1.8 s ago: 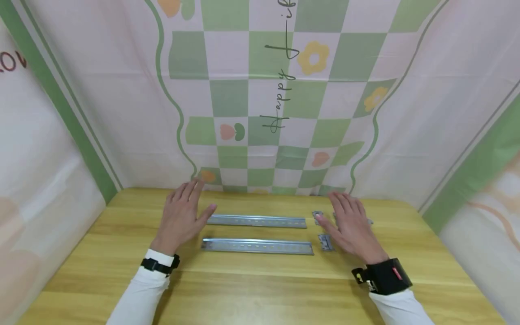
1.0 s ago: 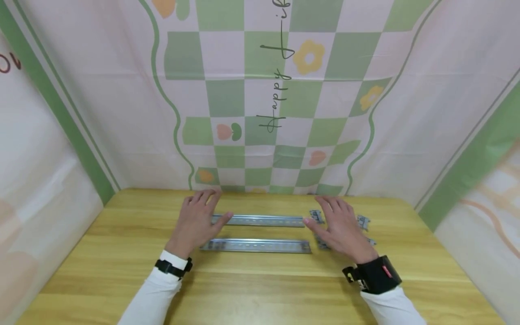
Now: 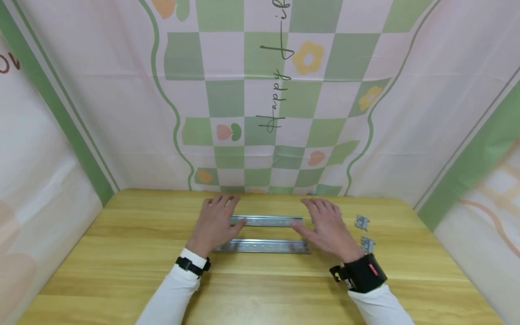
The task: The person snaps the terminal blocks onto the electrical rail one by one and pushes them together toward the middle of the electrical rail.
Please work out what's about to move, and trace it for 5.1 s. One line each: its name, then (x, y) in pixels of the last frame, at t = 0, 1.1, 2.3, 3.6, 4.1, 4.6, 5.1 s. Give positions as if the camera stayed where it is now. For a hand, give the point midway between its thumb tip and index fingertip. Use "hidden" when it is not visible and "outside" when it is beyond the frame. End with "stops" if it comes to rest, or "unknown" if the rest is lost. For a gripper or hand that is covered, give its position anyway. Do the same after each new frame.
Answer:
left hand: (254, 209) (264, 214) (265, 236) (259, 248) stops
right hand: (308, 212) (292, 224) (297, 222) (299, 220) stops

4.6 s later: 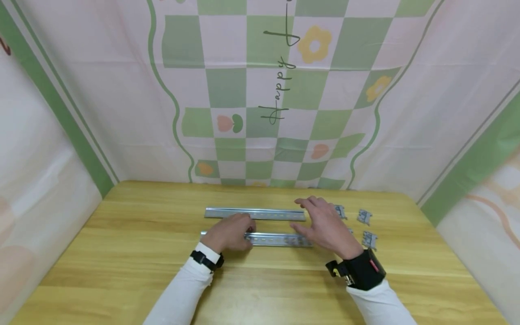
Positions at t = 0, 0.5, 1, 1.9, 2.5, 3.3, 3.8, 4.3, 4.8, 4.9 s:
right hand: (304, 214) (304, 217) (305, 218) (319, 211) (325, 209) (326, 210) (326, 214) (326, 216) (328, 224) (327, 225)

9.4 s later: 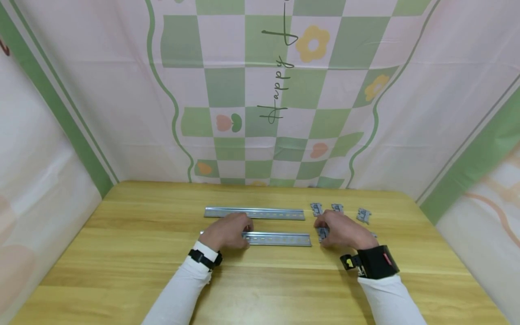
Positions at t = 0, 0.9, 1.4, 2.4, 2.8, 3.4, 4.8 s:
grey terminal block: (323, 233) (321, 230) (320, 227) (311, 225) (307, 225) (302, 226) (292, 228)
right hand: (328, 235) (327, 232) (325, 229) (317, 225) (314, 226) (310, 227) (301, 229)

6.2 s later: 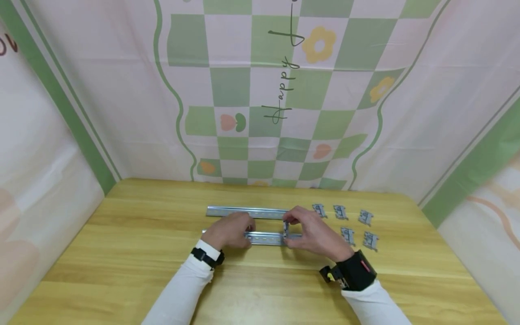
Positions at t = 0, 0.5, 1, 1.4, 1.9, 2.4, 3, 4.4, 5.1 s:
grey terminal block: (286, 230) (282, 232) (279, 233) (277, 233) (276, 233) (275, 233) (274, 233) (264, 233) (264, 233)
right hand: (294, 231) (292, 233) (288, 233) (285, 234) (284, 233) (283, 233) (283, 232) (273, 234) (273, 232)

